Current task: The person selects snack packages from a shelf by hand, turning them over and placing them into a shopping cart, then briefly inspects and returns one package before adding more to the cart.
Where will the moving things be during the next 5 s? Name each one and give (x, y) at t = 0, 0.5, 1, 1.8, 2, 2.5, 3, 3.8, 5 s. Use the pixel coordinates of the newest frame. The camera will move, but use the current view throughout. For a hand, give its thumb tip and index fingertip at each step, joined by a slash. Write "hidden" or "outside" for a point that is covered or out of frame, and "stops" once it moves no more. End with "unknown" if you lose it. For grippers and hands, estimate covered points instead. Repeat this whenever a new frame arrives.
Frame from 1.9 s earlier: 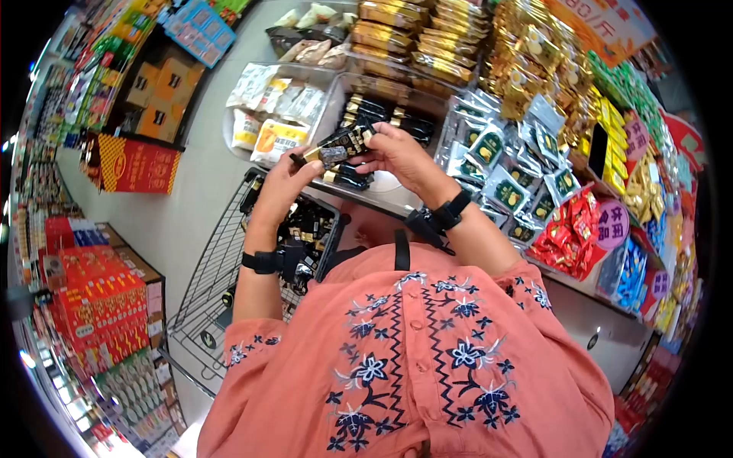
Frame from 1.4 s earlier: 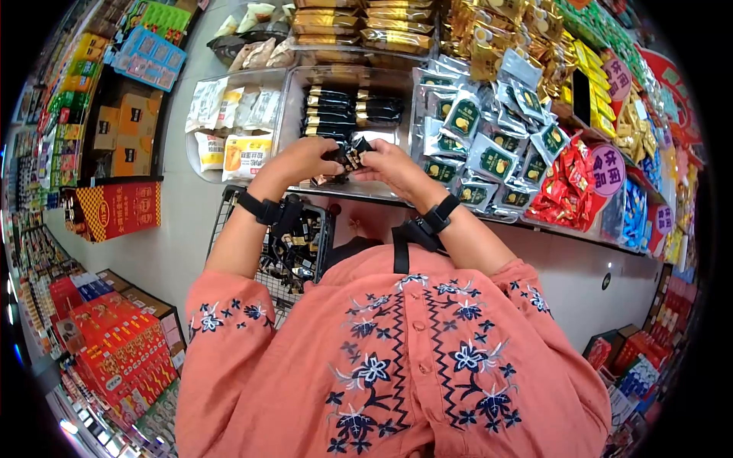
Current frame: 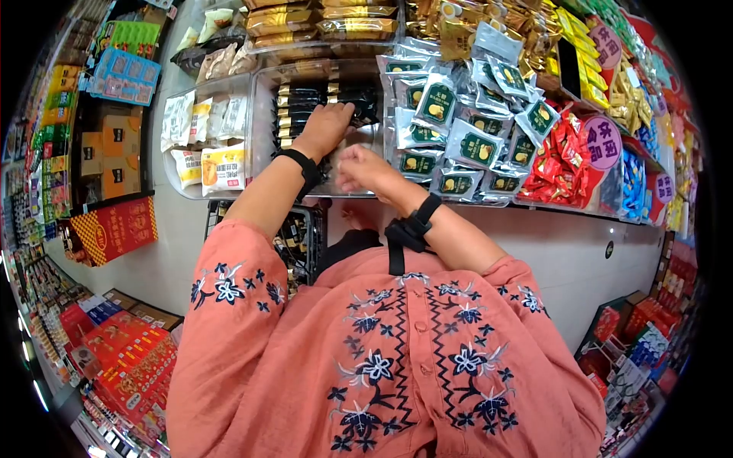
black and gold snack packet: hidden hidden hidden hidden hidden hidden (231, 250) (225, 245) (237, 226)
left hand: (350, 129)/(348, 112) (348, 120)/(349, 113) (348, 137)/(365, 115) (343, 129)/(342, 118) (236, 137)/(244, 124) (229, 264)/(231, 263) (239, 252)/(221, 250) (236, 249)/(223, 253) (224, 239)/(239, 230)
right hand: (339, 164)/(339, 161) (338, 165)/(339, 162) (338, 166)/(339, 166) (335, 166)/(333, 166) (324, 154)/(321, 158) (288, 183)/(287, 185) (280, 193)/(281, 194) (251, 217)/(256, 216) (224, 202)/(227, 203)

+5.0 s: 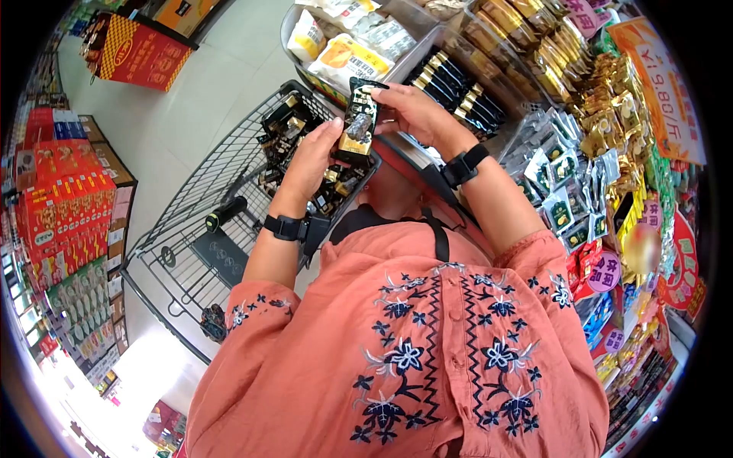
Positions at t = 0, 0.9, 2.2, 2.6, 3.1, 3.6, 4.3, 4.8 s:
black and gold snack packet: (360, 120) (352, 118) (388, 129) (403, 126) (425, 98) (488, 120) (483, 133) (485, 134)
left hand: (337, 121)/(352, 126) (341, 112)/(367, 113) (388, 121)/(387, 115) (399, 110)/(404, 115) (426, 105)/(419, 98) (483, 125)/(491, 111) (472, 130)/(481, 126) (474, 135)/(489, 127)
right hand: (373, 90)/(364, 93) (386, 90)/(379, 89) (412, 94)/(400, 93) (432, 105)/(423, 96) (471, 116)/(478, 96) (480, 146)/(479, 141) (478, 166)/(477, 163) (474, 167)/(475, 165)

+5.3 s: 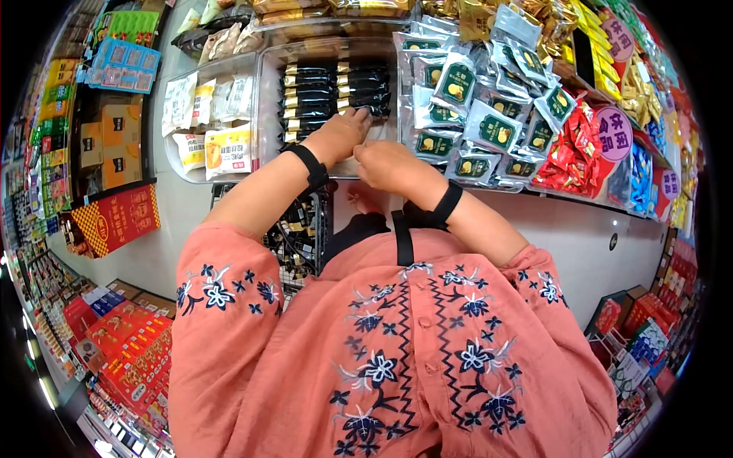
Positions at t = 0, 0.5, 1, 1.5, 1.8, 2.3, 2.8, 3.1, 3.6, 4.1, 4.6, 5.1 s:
black and gold snack packet: hidden hidden hidden (223, 208) (228, 201) (213, 231) (219, 203) (252, 177) (273, 149) (268, 152) (275, 157) (280, 155)
left hand: (357, 137)/(369, 118) (324, 106)/(320, 87) (219, 236)/(224, 234) (226, 217)/(216, 213) (229, 214)/(224, 212) (214, 241)/(218, 235) (219, 225)/(218, 206) (223, 209)/(239, 187) (245, 183)/(254, 171) (243, 166)/(249, 151) (257, 157)/(260, 144) (268, 157)/(267, 139)
right hand: (365, 164)/(366, 159) (347, 155)/(348, 152) (300, 172)/(302, 171) (289, 181)/(293, 180) (297, 175)/(301, 176) (277, 181)/(281, 179) (218, 194)/(224, 186) (255, 148)/(256, 147) (300, 117)/(299, 120) (303, 158)/(304, 148) (300, 170)/(305, 170) (307, 171)/(309, 170)

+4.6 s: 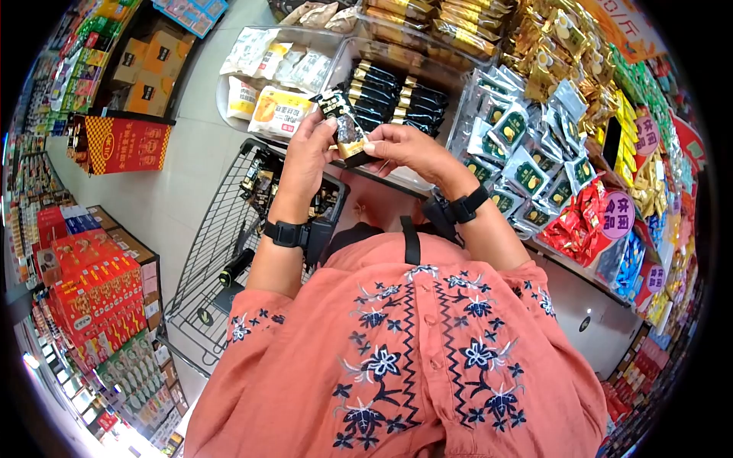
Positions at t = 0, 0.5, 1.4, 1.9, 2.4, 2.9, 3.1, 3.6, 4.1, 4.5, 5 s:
black and gold snack packet: (345, 127) (349, 127) (375, 122) (422, 124) (422, 132) (420, 133) (416, 135) (407, 138) (410, 135) (413, 133) (416, 130)
left hand: (331, 120)/(334, 111) (342, 124)/(341, 110) (376, 115)/(373, 107) (412, 129)/(411, 112) (412, 136)/(421, 124) (416, 140)/(432, 138) (420, 142)/(424, 137) (389, 147)/(388, 145) (428, 146)/(439, 142) (422, 137)/(426, 129) (291, 155)/(294, 146)
right hand: (367, 146)/(367, 150) (371, 151)/(368, 152) (408, 115)/(402, 98) (462, 97)/(456, 85) (464, 103)/(456, 93) (460, 107)/(452, 98) (460, 109)/(451, 101) (453, 110)/(444, 102) (454, 109)/(446, 102) (446, 109)/(437, 102) (388, 146)/(389, 148)

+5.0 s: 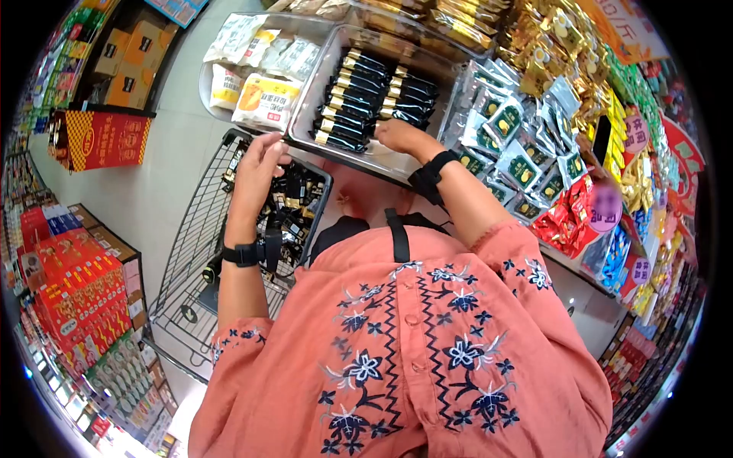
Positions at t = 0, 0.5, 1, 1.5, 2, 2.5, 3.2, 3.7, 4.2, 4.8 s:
black and gold snack packet: hidden hidden hidden hidden (233, 167) (203, 169) (341, 98) (359, 98) (362, 108) (375, 109)
left hand: (279, 145)/(281, 136) (263, 187)/(265, 180) (233, 188)/(230, 186) (250, 181)/(236, 177) (248, 184)/(233, 179) (202, 179)/(213, 176) (336, 82)/(336, 75) (296, 75)/(313, 69) (312, 98)/(322, 95) (326, 97)/(335, 98)
right hand: (377, 136)/(378, 139) (372, 152)/(370, 138) (345, 99)/(343, 100) (311, 128)/(310, 131) (307, 133)/(304, 136) (289, 145)/(288, 145) (355, 132)/(359, 106) (391, 119)/(381, 117) (396, 105)/(388, 106) (411, 96)/(399, 105)

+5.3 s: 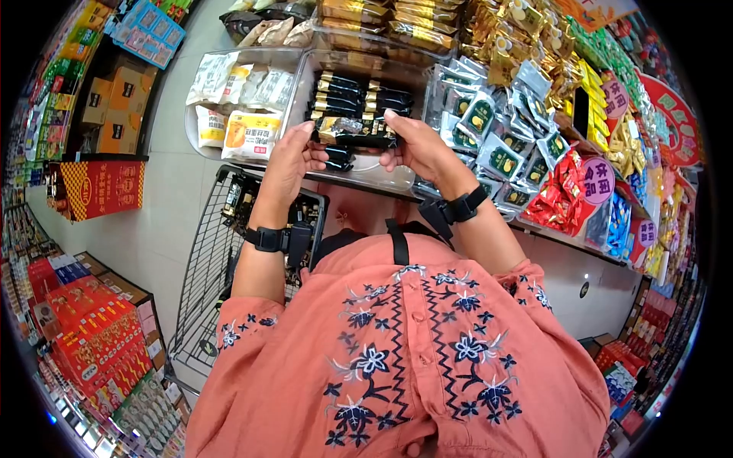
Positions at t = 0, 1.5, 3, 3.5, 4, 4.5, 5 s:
black and gold snack packet: (354, 133) (387, 139) (397, 148) (389, 153) hidden hidden hidden
left hand: (306, 125)/(319, 127) (368, 147)/(367, 131) (383, 165)/(388, 148) (384, 141)/(388, 125) (226, 202)/(230, 204) (265, 232)/(247, 224) (256, 221)/(243, 219)
right hand: (389, 110)/(375, 131) (413, 118)/(414, 96) (418, 125)/(410, 116) (421, 103)/(410, 96) (330, 150)/(325, 151) (305, 185)/(305, 186) (309, 182)/(310, 183)

